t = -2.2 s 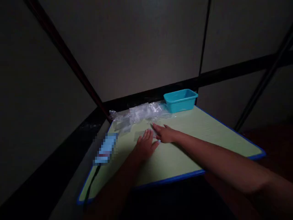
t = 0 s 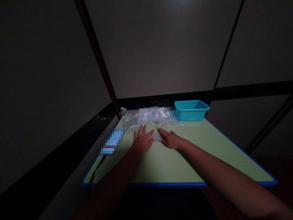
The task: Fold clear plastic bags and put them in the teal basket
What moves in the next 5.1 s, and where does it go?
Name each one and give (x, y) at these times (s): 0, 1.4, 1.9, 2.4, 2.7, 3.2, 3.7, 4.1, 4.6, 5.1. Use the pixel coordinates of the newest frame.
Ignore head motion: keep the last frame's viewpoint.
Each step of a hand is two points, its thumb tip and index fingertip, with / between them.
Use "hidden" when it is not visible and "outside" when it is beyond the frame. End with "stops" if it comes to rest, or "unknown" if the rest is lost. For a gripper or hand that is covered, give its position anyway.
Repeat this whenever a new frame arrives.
left hand: (154, 138)/(154, 130) (162, 142)/(159, 131) (160, 140)/(156, 133) (153, 138)/(142, 131) (149, 138)/(138, 131) unknown

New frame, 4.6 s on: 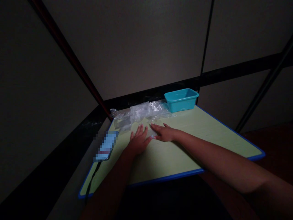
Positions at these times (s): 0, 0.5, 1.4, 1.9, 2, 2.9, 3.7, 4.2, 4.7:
left hand: (150, 136)/(147, 127) (149, 136)/(143, 128) (152, 138)/(150, 130) (147, 136)/(140, 129) (146, 135)/(138, 129) (119, 120)/(125, 131) (149, 133)/(146, 141) (128, 123)/(127, 125) (127, 122)/(126, 124)

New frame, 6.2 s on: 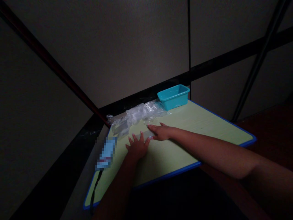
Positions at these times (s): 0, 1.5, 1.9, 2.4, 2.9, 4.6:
left hand: (149, 137)/(142, 133) (151, 137)/(146, 131) (154, 139)/(151, 131) stops

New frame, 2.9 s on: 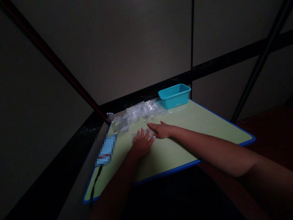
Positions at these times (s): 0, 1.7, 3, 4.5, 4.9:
right hand: (152, 136)/(147, 123) (152, 136)/(147, 123) (151, 136)/(147, 124) (155, 118)/(151, 117) (150, 123)/(149, 123)

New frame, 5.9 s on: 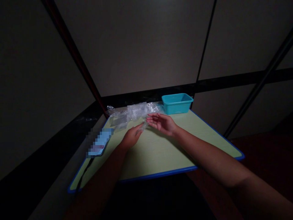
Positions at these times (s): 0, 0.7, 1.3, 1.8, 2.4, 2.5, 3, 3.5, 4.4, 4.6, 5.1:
folded clear plastic bag: (143, 127) (143, 134) (146, 138) (147, 134) (146, 132) (145, 132) (143, 134) stops
left hand: (143, 130)/(145, 124) (141, 128)/(150, 133) (144, 134)/(151, 135) (144, 137)/(148, 136) (140, 131)/(140, 132) (139, 130)/(139, 132) (136, 128)/(132, 123) (145, 138)/(140, 130) (150, 138)/(146, 129) (148, 138)/(143, 129) (150, 139)/(146, 129)
right hand: (156, 113)/(150, 115) (149, 123)/(150, 124) (148, 125)/(153, 129) (151, 122)/(155, 126) (152, 123)/(153, 123) (152, 125)/(152, 122) (150, 128)/(149, 124) (148, 138)/(144, 129) (149, 137)/(144, 129) (149, 137)/(144, 129) (149, 134)/(147, 127)

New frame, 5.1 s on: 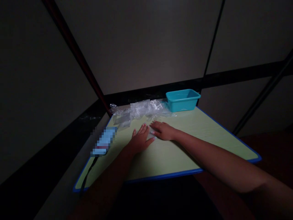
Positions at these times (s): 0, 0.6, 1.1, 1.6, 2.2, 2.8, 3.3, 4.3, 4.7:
folded clear plastic bag: (147, 134) (148, 135) (149, 135) (148, 135) (149, 135) (150, 133) (151, 128) stops
left hand: (154, 137)/(150, 127) (154, 139)/(149, 128) (154, 139)/(148, 128) (154, 139)/(148, 128) (153, 139)/(148, 127) (156, 139)/(149, 124) (150, 133)/(152, 126) (151, 130)/(152, 125) (152, 130)/(153, 125)
right hand: (153, 133)/(151, 126) (155, 131)/(156, 129) (154, 129)/(157, 129) (154, 129)/(154, 127) (153, 132)/(152, 133) (154, 129)/(153, 128) (155, 123)/(154, 124) (153, 134)/(148, 125) (153, 134)/(149, 127)

